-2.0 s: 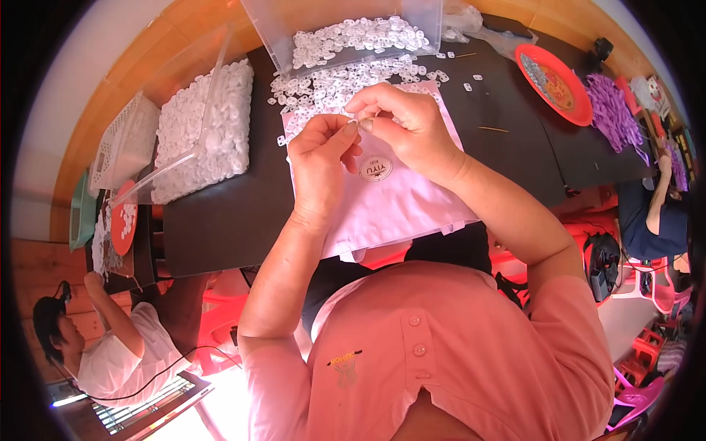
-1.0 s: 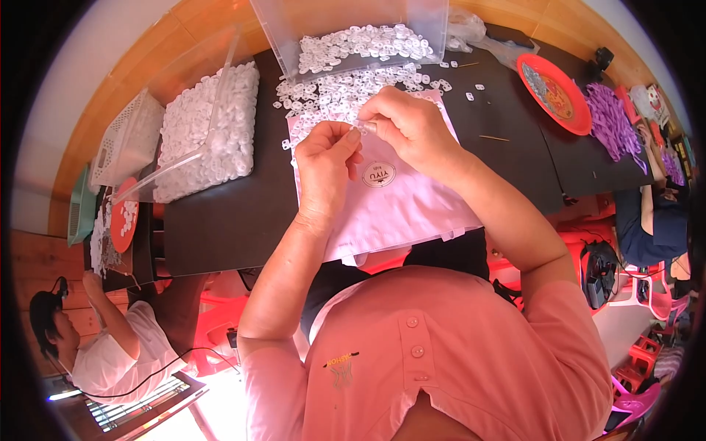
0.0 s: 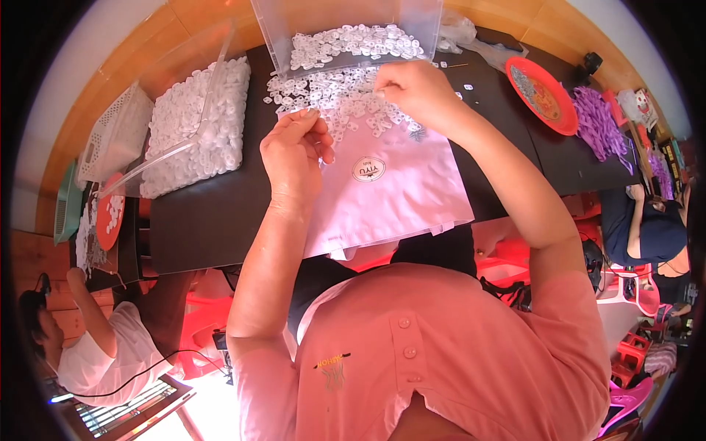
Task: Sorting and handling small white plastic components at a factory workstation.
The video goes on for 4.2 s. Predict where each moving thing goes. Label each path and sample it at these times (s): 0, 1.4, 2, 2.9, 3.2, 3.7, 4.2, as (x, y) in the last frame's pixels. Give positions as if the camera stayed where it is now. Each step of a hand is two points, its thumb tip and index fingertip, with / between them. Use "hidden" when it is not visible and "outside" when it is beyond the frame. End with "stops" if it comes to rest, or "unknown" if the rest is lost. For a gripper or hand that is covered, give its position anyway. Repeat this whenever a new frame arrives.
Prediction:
small white plastic piece: hidden hidden hidden (407, 77) (399, 81) (384, 99) (365, 124)
left hand: (312, 114)/(316, 118) (291, 115)/(297, 116) (290, 117)/(295, 117) (293, 119)/(300, 120) (301, 118)/(307, 121) (298, 113)/(303, 117) (313, 112)/(318, 116)
right hand: (383, 94)/(378, 88) (353, 93)/(348, 89) (365, 68)/(364, 67) (416, 79)/(408, 73) (408, 87)/(407, 79) (369, 141)/(361, 138) (375, 130)/(362, 126)

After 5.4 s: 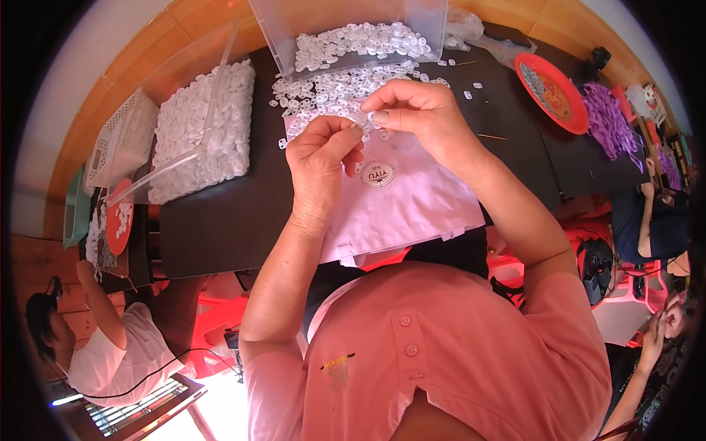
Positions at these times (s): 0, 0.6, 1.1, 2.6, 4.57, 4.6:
small white plastic piece: (370, 118) (364, 123) (369, 125) (366, 134) (360, 122) (359, 122)
left hand: (355, 129)/(355, 130) (359, 131)/(359, 136) (367, 136)/(364, 120) (372, 147)/(364, 120) (355, 139)/(345, 113) (355, 139)/(345, 113)
right hand: (377, 116)/(368, 110) (375, 123)/(367, 117) (377, 123)/(366, 106) (373, 123)/(370, 133) (369, 117)/(370, 126) (369, 118)/(371, 126)

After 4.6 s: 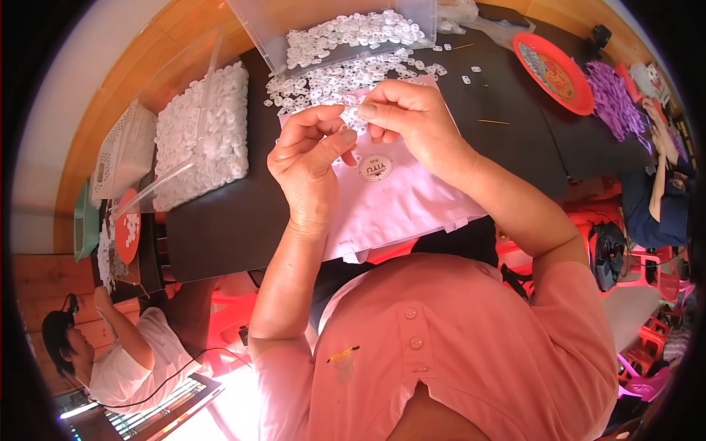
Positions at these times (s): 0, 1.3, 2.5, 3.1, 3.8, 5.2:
small white plastic piece: (352, 117) (354, 136) hidden hidden hidden hidden
left hand: (349, 134)/(337, 109) (366, 145)/(352, 127) (345, 166)/(347, 156) (354, 166)/(353, 162) (371, 127)/(375, 132) (366, 114)/(366, 115)
right hand: (361, 112)/(365, 120) (361, 127)/(362, 142) (401, 88)/(400, 97) (414, 137)/(410, 132) (395, 128)/(393, 119) (377, 115)/(382, 113)

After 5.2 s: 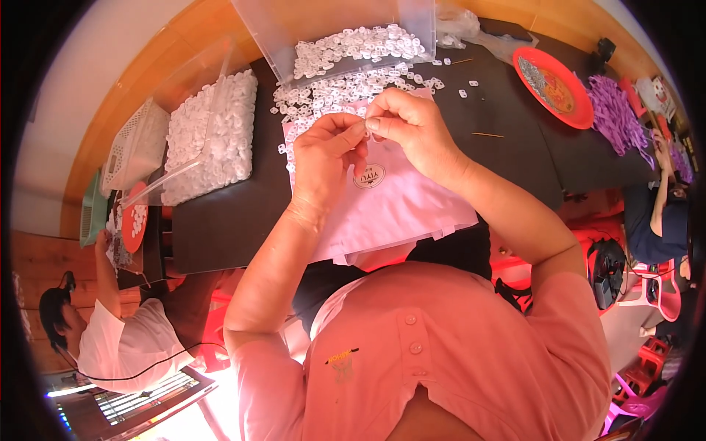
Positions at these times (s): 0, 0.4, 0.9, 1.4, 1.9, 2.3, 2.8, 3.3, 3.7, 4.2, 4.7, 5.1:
small white plastic piece: (367, 125) (362, 127) (359, 128) (357, 131) (362, 127) (360, 136) (373, 145) (380, 149) (376, 152) (374, 152) (344, 125) (319, 116)
small white plastic piece: hidden hidden hidden hidden hidden hidden hidden hidden hidden (419, 78) (384, 94) (367, 107)
left hand: (360, 124)/(361, 125) (355, 129)/(357, 122) (354, 132)/(356, 124) (355, 133)/(355, 124) (359, 132)/(360, 132) (358, 139)/(361, 141) (372, 150)/(369, 154) (378, 156)/(374, 158) (375, 159)/(371, 162) (372, 158)/(368, 161) (335, 126)/(343, 127) (310, 120)/(321, 118)
right hand: (370, 125)/(375, 123) (375, 125)/(377, 119) (378, 130)/(374, 123) (373, 134)/(368, 128) (381, 131)/(376, 124) (375, 142)/(370, 136) (366, 85)/(361, 85) (381, 68)/(375, 66) (417, 60)/(412, 59) (424, 81)/(422, 73) (388, 100)/(389, 92) (333, 158)/(332, 150)

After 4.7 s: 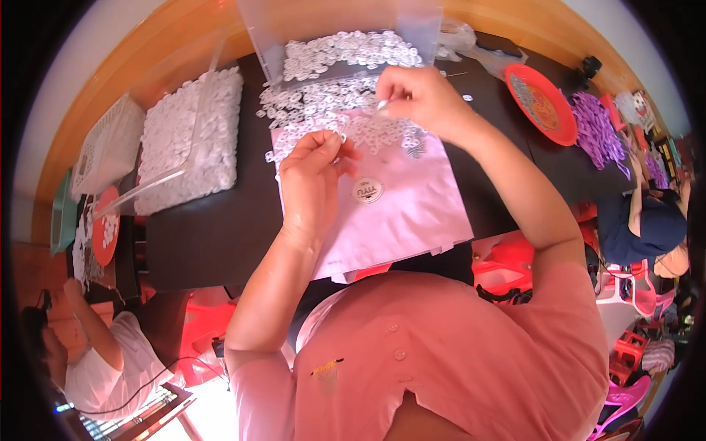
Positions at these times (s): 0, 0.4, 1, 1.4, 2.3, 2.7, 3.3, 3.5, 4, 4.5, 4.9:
small white plastic piece: (342, 137) (315, 126) (322, 129) hidden hidden hidden hidden hidden hidden hidden hidden
small white plastic piece: (382, 106) (365, 119) (338, 141) (362, 121) (363, 145) (365, 148) (361, 164) (363, 169) (361, 166) (364, 174) (362, 174)
left hand: (333, 137)/(340, 139) (306, 129)/(317, 128) (308, 132)/(319, 128) (339, 136)/(343, 138) (373, 160)/(361, 133) (374, 162)/(363, 136) (378, 177)/(361, 151) (381, 182)/(364, 156) (383, 182)/(366, 155) (385, 189)/(365, 164) (386, 192)/(366, 164)
right hand: (386, 112)/(388, 104) (329, 171)/(328, 163) (343, 140)/(342, 134) (368, 117)/(363, 123) (367, 134)/(369, 146) (371, 141)/(373, 153) (371, 157)/(375, 172) (372, 164)/(376, 177) (369, 162)/(374, 174) (372, 172)/(376, 182) (368, 170)/(369, 180)

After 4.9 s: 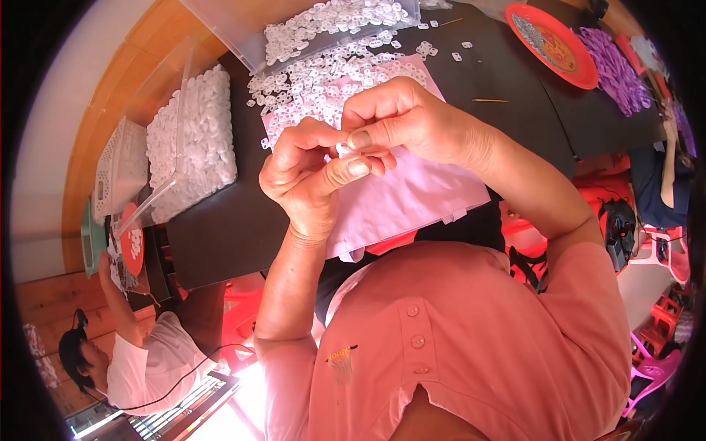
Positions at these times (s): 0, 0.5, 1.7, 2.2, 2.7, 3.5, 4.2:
small white plastic piece: (344, 149) (336, 109) (335, 111) (340, 108) (337, 107) stops
left hand: (371, 164)/(344, 137) (330, 118)/(333, 118) (331, 120)/(334, 120) (336, 114)/(341, 118) (330, 116)/(336, 118) (332, 113)/(338, 118) (336, 115)/(339, 116)
right hand: (352, 143)/(358, 153) (343, 112)/(350, 115) (353, 103)/(347, 97) (362, 105)/(356, 101) (357, 106)/(351, 101) (350, 103)/(341, 95) (348, 99)/(348, 102)

